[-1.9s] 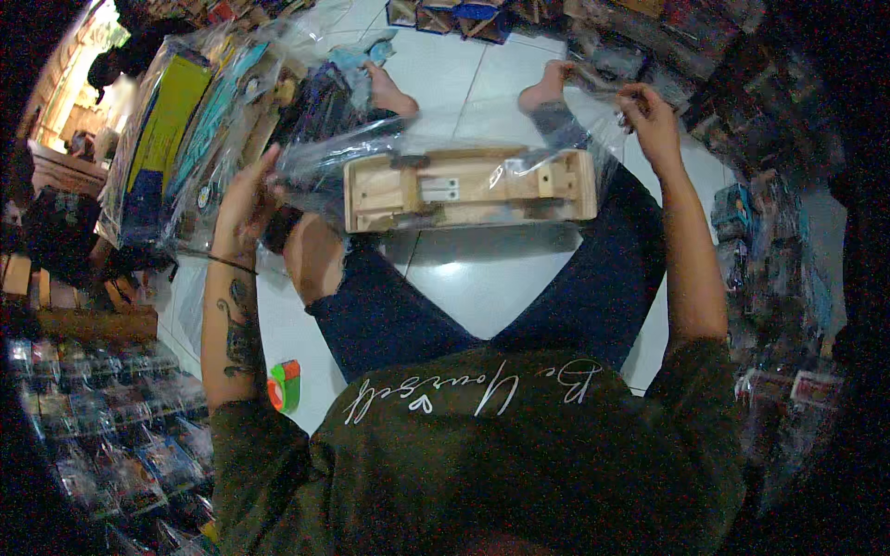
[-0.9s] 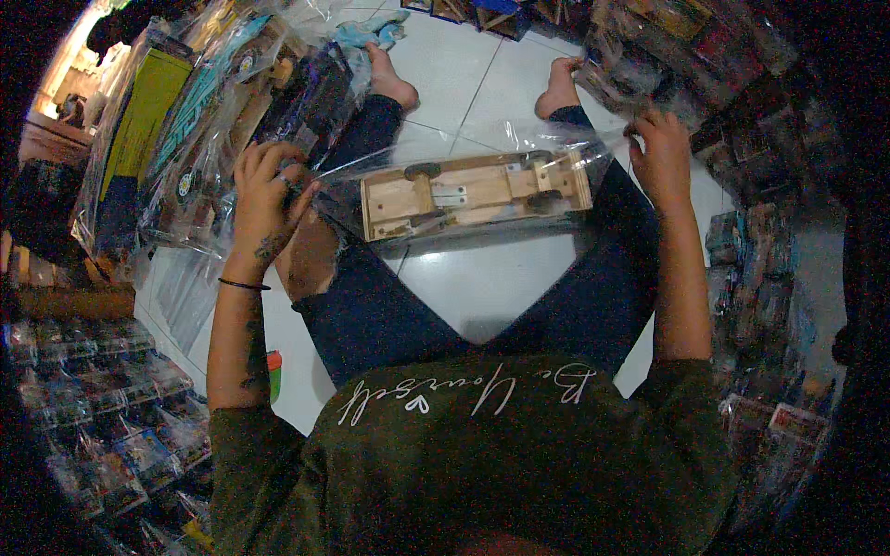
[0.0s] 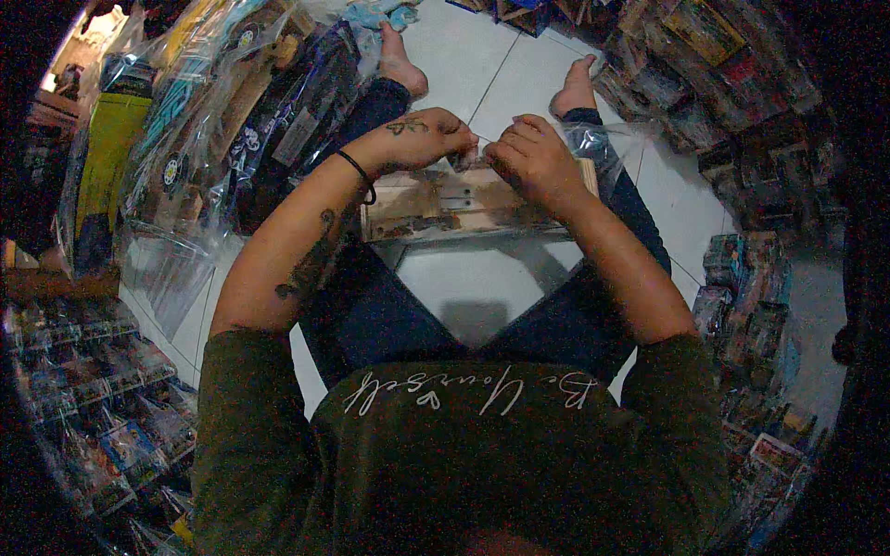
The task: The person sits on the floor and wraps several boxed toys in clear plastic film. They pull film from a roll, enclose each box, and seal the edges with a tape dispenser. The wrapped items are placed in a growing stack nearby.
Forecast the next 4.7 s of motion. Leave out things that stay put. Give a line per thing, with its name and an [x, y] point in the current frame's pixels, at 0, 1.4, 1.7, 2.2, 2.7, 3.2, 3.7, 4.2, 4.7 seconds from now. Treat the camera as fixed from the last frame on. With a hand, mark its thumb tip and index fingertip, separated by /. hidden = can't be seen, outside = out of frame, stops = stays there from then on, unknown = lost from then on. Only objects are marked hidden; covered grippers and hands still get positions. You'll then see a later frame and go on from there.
wooden toy bus: [477, 202] [482, 205] [480, 203] [493, 203] [476, 203] [481, 207] [484, 200] [496, 200] [479, 198]
clear plastic bag: [477, 188] [477, 193] [478, 195] [492, 192] [474, 193] [480, 198] [483, 194] [497, 192] [473, 187]
left hand: [470, 156]/[458, 157] [497, 154]/[486, 158] [504, 166]/[495, 164] [489, 176]/[482, 174] [316, 185]/[309, 181] [483, 170]/[476, 166] [487, 185]/[481, 178] [479, 183]/[474, 179] [287, 174]/[280, 171]
right hand: [489, 164]/[487, 148] [512, 162]/[507, 154] [515, 186]/[509, 169] [667, 159]/[670, 136] [506, 183]/[513, 174] [505, 182]/[508, 171] [507, 185]/[504, 177] [536, 211]/[529, 164] [491, 191]/[495, 186]

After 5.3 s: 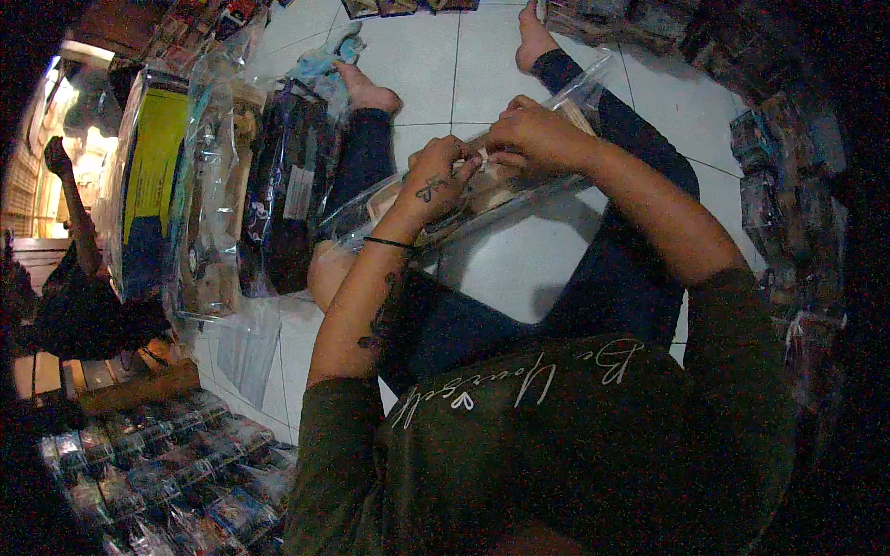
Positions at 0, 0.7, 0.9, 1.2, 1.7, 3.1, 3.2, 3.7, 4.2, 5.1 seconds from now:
green and orange tape dispenser: hidden hidden hidden [679, 202] [679, 202] [488, 107] [489, 132] [556, 270] [533, 254] [656, 189]
left hand: [479, 162]/[472, 160] [482, 170]/[473, 174] [458, 187]/[448, 173] [342, 237]/[326, 209] [489, 173]/[476, 176] [496, 169]/[494, 170] [499, 172]/[497, 173] [496, 159]/[489, 166] [487, 159]/[477, 166] [461, 116]/[455, 96]
right hand: [503, 168]/[483, 152] [507, 180]/[495, 157] [493, 176]/[503, 169] [484, 170]/[494, 163] [527, 153]/[515, 127] [482, 80]/[483, 73] [495, 101]/[497, 85] [577, 280]/[574, 242] [549, 258]/[549, 225] [454, 238]/[505, 191]

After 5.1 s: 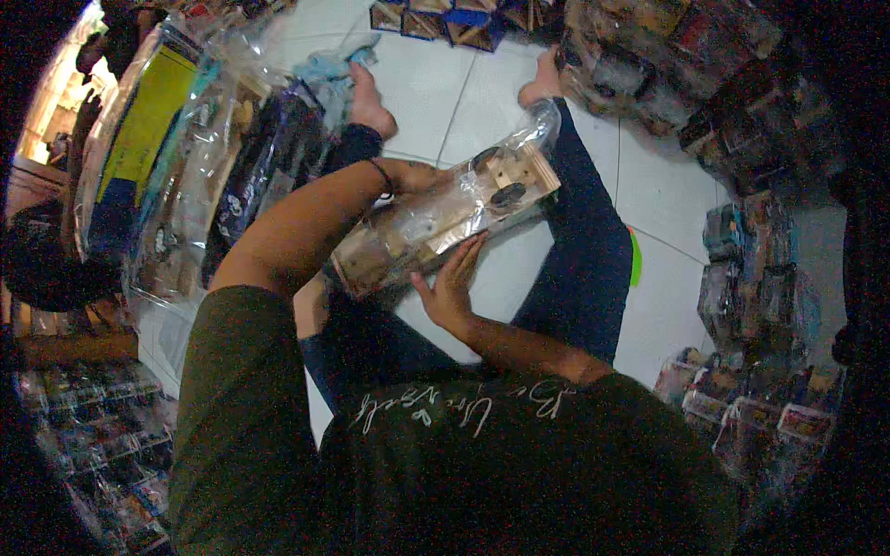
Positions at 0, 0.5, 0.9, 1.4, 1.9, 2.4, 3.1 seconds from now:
wooden toy bus: [445, 222] [508, 260] [509, 292] [503, 323] [502, 314] [500, 304] [503, 322]
clear plastic bag: [449, 215] [504, 231] [509, 256] [504, 295] [503, 302] [500, 296] [503, 314]
left hand: [448, 158]/[448, 136] [406, 274]/[421, 202] [407, 242]/[403, 202] [489, 214]/[464, 148] [543, 161]/[529, 126] [484, 371]/[467, 243] [527, 220]/[505, 171]
right hand: [413, 274]/[472, 240] [535, 163]/[517, 147] [587, 163]/[588, 106] [527, 198]/[522, 135] [479, 251]/[486, 195] [490, 190]/[479, 177] [497, 281]/[506, 191]

